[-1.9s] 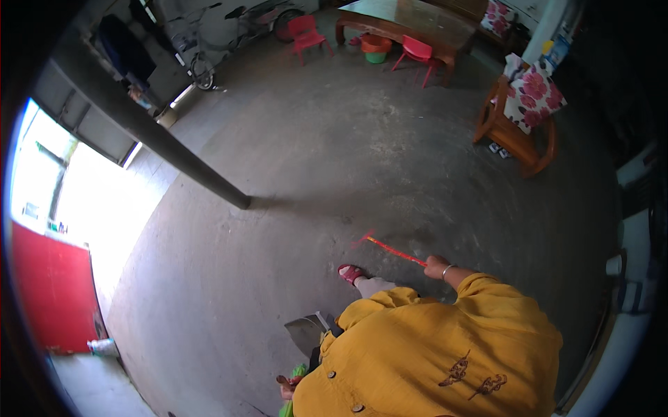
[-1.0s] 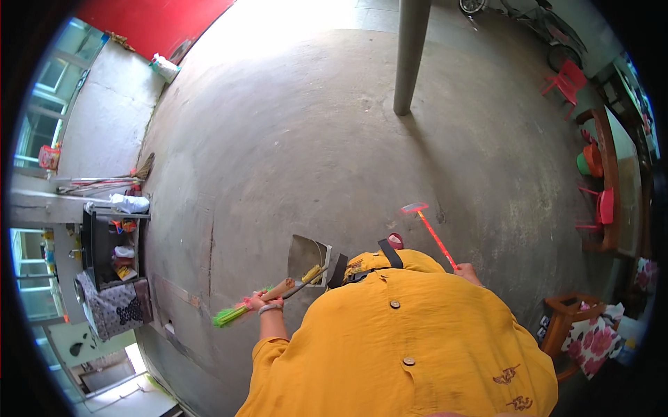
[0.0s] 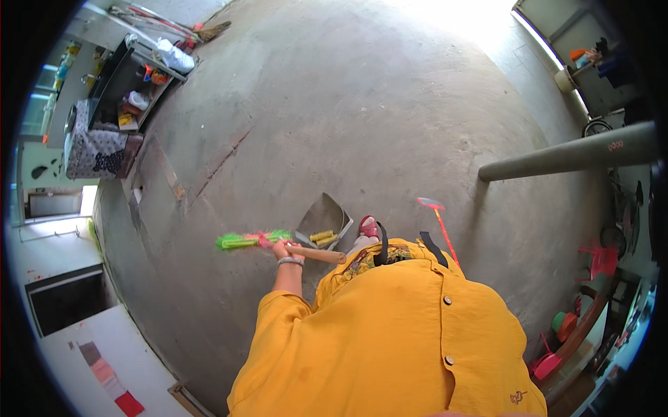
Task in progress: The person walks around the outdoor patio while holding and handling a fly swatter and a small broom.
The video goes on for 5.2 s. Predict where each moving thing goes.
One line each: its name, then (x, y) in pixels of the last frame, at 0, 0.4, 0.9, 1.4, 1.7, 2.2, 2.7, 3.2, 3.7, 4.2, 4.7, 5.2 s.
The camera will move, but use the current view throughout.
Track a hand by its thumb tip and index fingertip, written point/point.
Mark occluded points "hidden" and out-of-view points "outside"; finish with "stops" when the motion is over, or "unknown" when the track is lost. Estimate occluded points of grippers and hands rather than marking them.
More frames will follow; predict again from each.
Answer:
red fly swatter: (443, 227) (430, 167) (354, 47) (332, 80) (365, 46) (383, 18) (386, 1) (392, 4) (389, 1) outside outside (443, 16)
green broom with pink handle: (271, 245) (281, 220) (308, 162) (324, 108) (351, 63) (370, 33) (380, 16) (385, 18) (383, 17) (400, 0) outside (452, 17)
long-handled metal dustpan with corn cobs: (324, 224) (329, 185) (356, 151) (392, 109) (397, 79) (403, 62) (424, 51) (423, 46) (407, 51) (404, 59) stops
left hand: (286, 238)/(286, 237) (298, 211)/(293, 210) (336, 155)/(333, 159) (352, 114)/(350, 116) (367, 87)/(364, 87) (374, 58)/(371, 61) (376, 35)/(380, 42) (395, 46)/(391, 48) (379, 40)/(384, 48) (373, 54)/(374, 60) (377, 57)/(380, 62) (390, 59)/(388, 65)
right hand: (462, 287)/(461, 284) (473, 235)/(471, 234) (463, 126)/(471, 129) (426, 117)/(432, 115) (435, 95)/(439, 96) (447, 63)/(444, 65) (454, 51)/(441, 45) (454, 44)/(446, 45) (448, 43)/(439, 44) (449, 41)/(442, 41) (453, 37)/(450, 38) (477, 51)/(475, 51)

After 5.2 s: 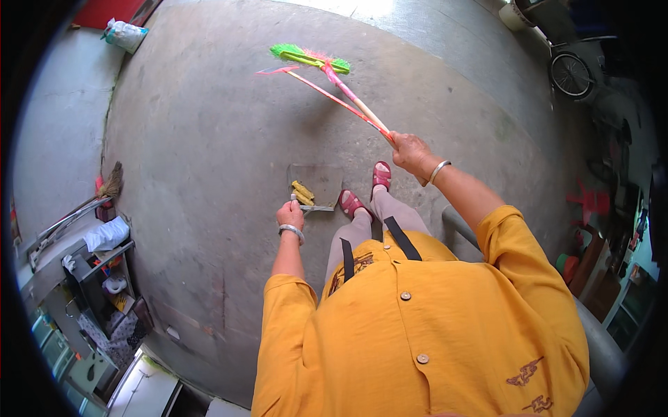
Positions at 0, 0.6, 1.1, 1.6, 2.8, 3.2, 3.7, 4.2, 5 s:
red fly swatter: (329, 96) (329, 167) (330, 137) (326, 182) (340, 176) (337, 169) (362, 154) (366, 134) (299, 101)
green broom with pink handle: (342, 88) (338, 176) (345, 139) (330, 199) (348, 168) (350, 165) (376, 155) (382, 122) (289, 73)
long-handled metal dustpan with corn cobs: (313, 189) (320, 191) (315, 188) (318, 204) (310, 211) (305, 201) (307, 190) (335, 169) (389, 100)
left hand: (296, 200)/(298, 202) (308, 182)/(309, 187) (300, 207)/(301, 206) (315, 196)/(313, 198) (272, 239)/(279, 242) (256, 236)/(266, 239) (248, 223)/(257, 228) (263, 182)/(277, 193) (314, 105)/(301, 101)
right hand: (401, 149)/(397, 143) (428, 218)/(420, 210) (428, 203)/(417, 188) (416, 241)/(409, 237) (415, 233)/(409, 226) (405, 229)/(397, 223) (415, 224)/(407, 218) (424, 211)/(419, 207) (387, 172)/(380, 158)

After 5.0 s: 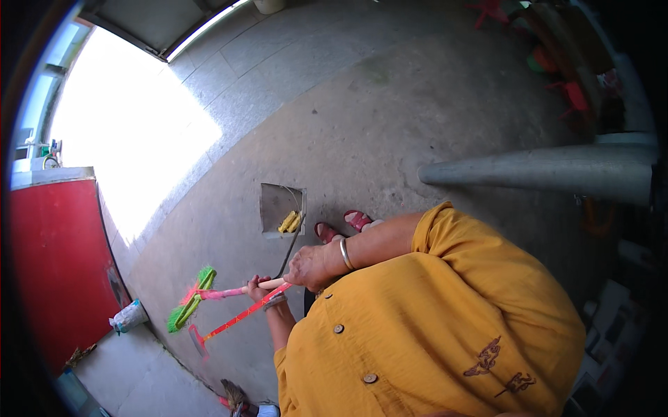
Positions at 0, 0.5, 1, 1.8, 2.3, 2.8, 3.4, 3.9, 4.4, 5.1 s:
red fly swatter: (238, 317) (183, 236) (272, 86) (367, 39) (426, 63) (434, 81) (395, 81) (402, 134) (372, 127) (307, 224)
green broom with pink handle: (224, 294) (220, 272) (220, 269) (216, 234) (207, 222) (203, 221) (209, 223) (211, 224) (224, 217) (221, 208)
long-handled metal dustpan with corn cobs: (283, 212) (278, 223) (275, 223) (273, 186) (272, 183) (284, 188) (289, 188) (282, 190) (274, 191) (280, 200)
left hand: (258, 275)/(251, 279) (241, 262)/(242, 264) (239, 252)/(238, 256) (228, 226)/(229, 226) (216, 225)/(216, 227) (207, 224)/(210, 228) (213, 232)/(213, 229) (217, 231)/(221, 233) (236, 219)/(238, 221) (234, 208)/(235, 209)
right hand: (314, 282)/(304, 277) (309, 236)/(281, 229) (389, 163)/(380, 141) (404, 145)/(406, 125) (420, 139)/(426, 125) (422, 142)/(428, 131) (402, 123)/(404, 114) (412, 205)/(407, 196) (412, 226)/(403, 217) (373, 280)/(368, 271)

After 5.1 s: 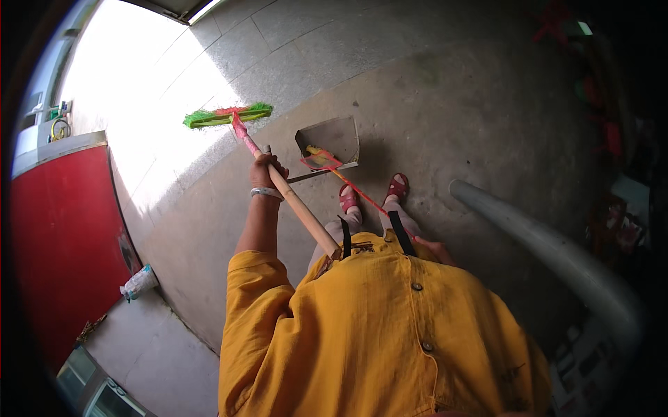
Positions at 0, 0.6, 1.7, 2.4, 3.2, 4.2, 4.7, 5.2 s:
red fly swatter: (350, 185) (388, 125) (378, 185) (383, 111) (372, 49) (325, 72) (361, 94) (368, 114)
green broom with pink handle: (256, 151) (259, 144) (266, 133) (276, 147) (248, 144) (365, 77) (414, 110) (430, 121)
long-handled metal dustpan with corn cobs: (329, 145) (299, 151) (319, 136) (304, 133) (302, 139) stops
left hand: (271, 152)/(272, 154) (277, 142)/(282, 146) (275, 124)/(281, 127) (292, 147)/(293, 146) (266, 146)/(268, 147) (424, 124)/(423, 134) (286, 76)/(286, 74) (294, 63)/(292, 61)
right hand: (424, 250)/(418, 240) (466, 260)/(454, 242) (448, 231)/(444, 215) (486, 228)/(471, 218) (487, 217)/(473, 202) (459, 187)/(458, 168) (491, 217)/(486, 208) (499, 221)/(495, 217)

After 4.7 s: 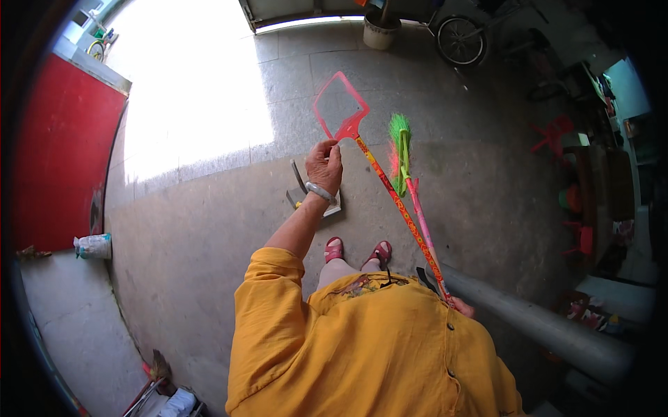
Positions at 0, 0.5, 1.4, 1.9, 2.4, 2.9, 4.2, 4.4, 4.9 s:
red fly swatter: (381, 175) (378, 191) (373, 201) (375, 195) (369, 197) (368, 202) stops
green broom with pink handle: (416, 203) (425, 214) (429, 203) stops
left hand: (338, 145)/(338, 142) (346, 133)/(345, 131) (343, 136)/(341, 137) (333, 141)/(335, 144) stops

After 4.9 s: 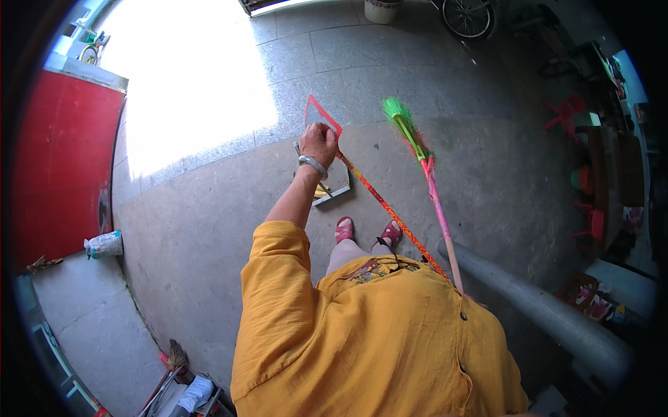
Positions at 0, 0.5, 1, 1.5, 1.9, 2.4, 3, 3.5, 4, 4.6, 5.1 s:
red fly swatter: (369, 188) (372, 188) (377, 190) (391, 168) (390, 163) (385, 159) (375, 159) (374, 164) (375, 166) (380, 166) (381, 168)
green broom with pink handle: (433, 193) (433, 198) (435, 196) (401, 241) (411, 219) (410, 216) (417, 204) stops
left hand: (331, 129)/(329, 130) (317, 132)/(317, 138) (371, 162)/(373, 163) (382, 148)/(398, 140) (364, 140)/(378, 144) (324, 122)/(322, 120) (327, 123)/(326, 123) (327, 124)/(326, 123) (326, 123)/(326, 124) (317, 132)/(323, 132) (301, 163)/(302, 166)

